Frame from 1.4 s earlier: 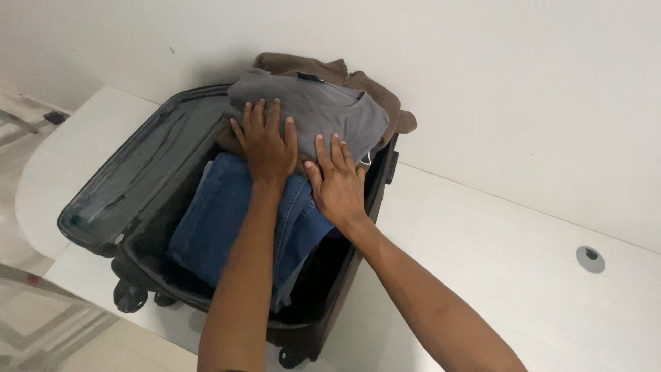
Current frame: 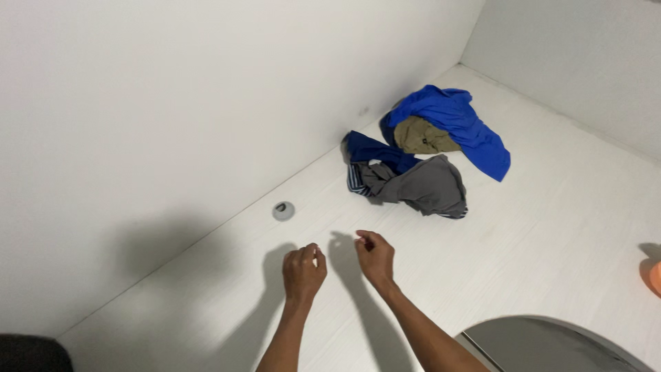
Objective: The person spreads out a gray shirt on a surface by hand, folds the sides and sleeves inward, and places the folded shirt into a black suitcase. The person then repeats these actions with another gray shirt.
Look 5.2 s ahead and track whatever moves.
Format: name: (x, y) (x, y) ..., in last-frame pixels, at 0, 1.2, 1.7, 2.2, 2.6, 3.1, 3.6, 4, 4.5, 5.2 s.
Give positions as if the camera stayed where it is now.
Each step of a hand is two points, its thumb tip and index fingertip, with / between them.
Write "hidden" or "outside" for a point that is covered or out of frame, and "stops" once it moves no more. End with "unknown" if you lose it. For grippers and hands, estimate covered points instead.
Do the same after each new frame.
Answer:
dark gray T-shirt: (421, 186) (423, 161) (381, 147) (319, 253) (307, 266) (297, 283) (294, 287) (294, 301) (305, 317) (297, 317)
left hand: (317, 251)/(315, 249) (359, 158)/(359, 166) (352, 189)/(353, 191) (279, 228)/(285, 221) (311, 298)/(311, 303) (286, 358)/(298, 370) (284, 329)/(247, 337) (342, 332)/(318, 319) (314, 371)/(310, 354) (277, 345)/(253, 358)
right hand: (358, 240)/(358, 233) (457, 173)/(452, 182) (415, 149)/(413, 152) (373, 247)/(367, 252) (388, 252)/(390, 247) (358, 280)/(353, 268) (350, 316)/(353, 321) (334, 282)/(332, 281) (337, 268)/(335, 248) (312, 274)/(302, 248)

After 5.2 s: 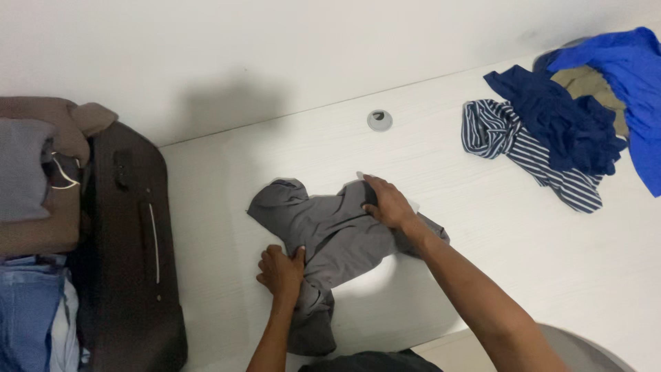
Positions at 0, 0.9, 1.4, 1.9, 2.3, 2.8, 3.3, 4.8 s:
dark gray T-shirt: (330, 238) (333, 112) (342, 180) (351, 196) (353, 195) (358, 208) (359, 210) (342, 225)
left hand: (302, 249)/(277, 248) (240, 129)/(239, 117) (282, 246)/(285, 243) (318, 275)/(320, 272) (321, 270)/(322, 265) (327, 282)/(328, 274) (305, 261)/(299, 245) (205, 220)/(212, 229)
right hand: (363, 205)/(364, 175) (414, 73)/(420, 70) (432, 215)/(434, 208) (385, 236)/(393, 221) (399, 226)/(399, 224) (411, 261)/(418, 251) (375, 253)/(373, 245) (344, 274)/(347, 267)

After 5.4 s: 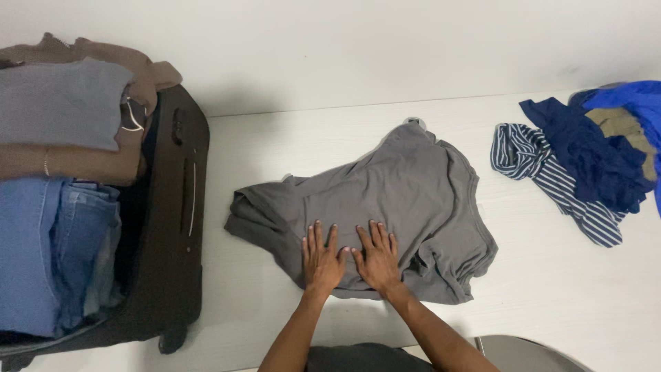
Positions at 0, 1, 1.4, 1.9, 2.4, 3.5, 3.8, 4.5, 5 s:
dark gray T-shirt: (367, 222) (367, 238) (366, 241) (365, 237) (368, 240) (369, 238) (364, 232) (356, 234) (359, 236)
left hand: (349, 247)/(336, 225) (286, 295)/(253, 284) (321, 281)/(303, 260) (311, 279)/(287, 257) (293, 267)/(264, 253) (257, 193)/(263, 196) (245, 174)/(234, 176) (285, 205)/(262, 189) (284, 206)/(262, 189)
right hand: (352, 249)/(360, 226) (430, 252)/(452, 233) (406, 258)/(423, 235) (423, 262)/(445, 237) (450, 260)/(476, 243) (370, 202)/(374, 184) (368, 203)/(379, 178) (433, 145)/(449, 128) (452, 130)/(450, 134)

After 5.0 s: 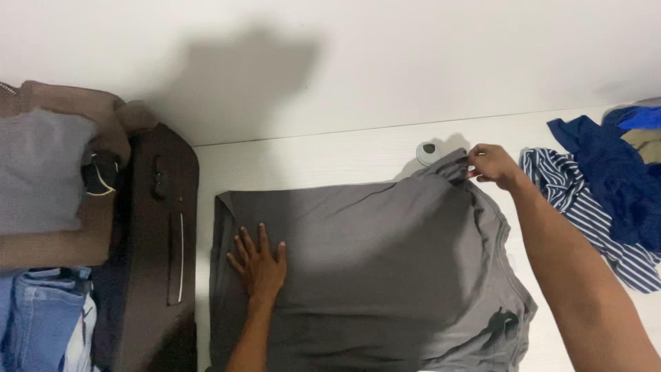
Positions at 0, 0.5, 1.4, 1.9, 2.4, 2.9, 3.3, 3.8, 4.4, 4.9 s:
dark gray T-shirt: (364, 279) (360, 282) (365, 281) (365, 279) (363, 275) (366, 268) (362, 278) (357, 284) (365, 298) (369, 291)
left hand: (282, 244)/(259, 225) (282, 244)/(259, 224) (295, 256)/(271, 234) (293, 256)/(268, 235) (317, 245)/(296, 219) (310, 236)/(292, 210) (339, 227)/(324, 202) (326, 290)/(304, 263) (341, 345)/(325, 311) outside
right hand: (469, 159)/(467, 162) (439, 199)/(452, 181) (464, 199)/(478, 192) (471, 187)/(488, 171) (439, 177)/(451, 160) (426, 195)/(435, 173) (412, 219)/(427, 196) (461, 307)/(485, 284) (494, 357)/(509, 336) outside

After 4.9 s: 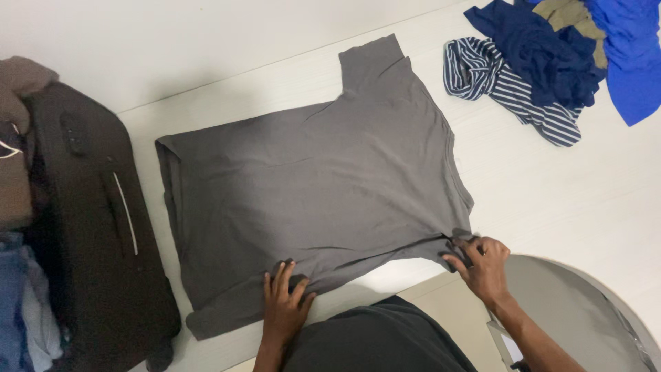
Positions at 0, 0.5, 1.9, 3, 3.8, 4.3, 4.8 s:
dark gray T-shirt: (314, 198) (311, 198) (321, 183) (314, 178) (316, 173) stops
left hand: (315, 295)/(305, 281) (294, 258)/(271, 239) (267, 300)/(263, 295) (212, 260)/(213, 252) (243, 241)/(220, 224) (251, 246)/(219, 228) (197, 252)/(179, 250)
right hand: (446, 262)/(457, 243) (440, 209)/(451, 199) (470, 230)/(480, 237) (508, 169)/(498, 179) (418, 158)/(430, 158) (392, 167)/(396, 152) (395, 181)/(406, 157)

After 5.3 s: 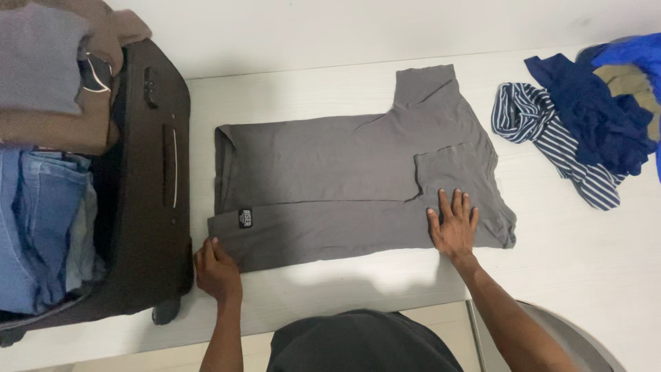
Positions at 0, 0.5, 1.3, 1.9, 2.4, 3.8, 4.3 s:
left hand: (216, 240)/(212, 241) (234, 245)/(219, 234) (327, 235)/(308, 209) (357, 235)/(347, 209) (359, 244)/(341, 215) (321, 217)/(298, 199) (301, 194)/(276, 179)
right hand: (430, 211)/(443, 190) (430, 219)/(458, 191) (420, 217)/(444, 189) (373, 224)/(386, 199) (363, 236)/(371, 209) (412, 198)/(433, 176) (427, 165)/(436, 149)

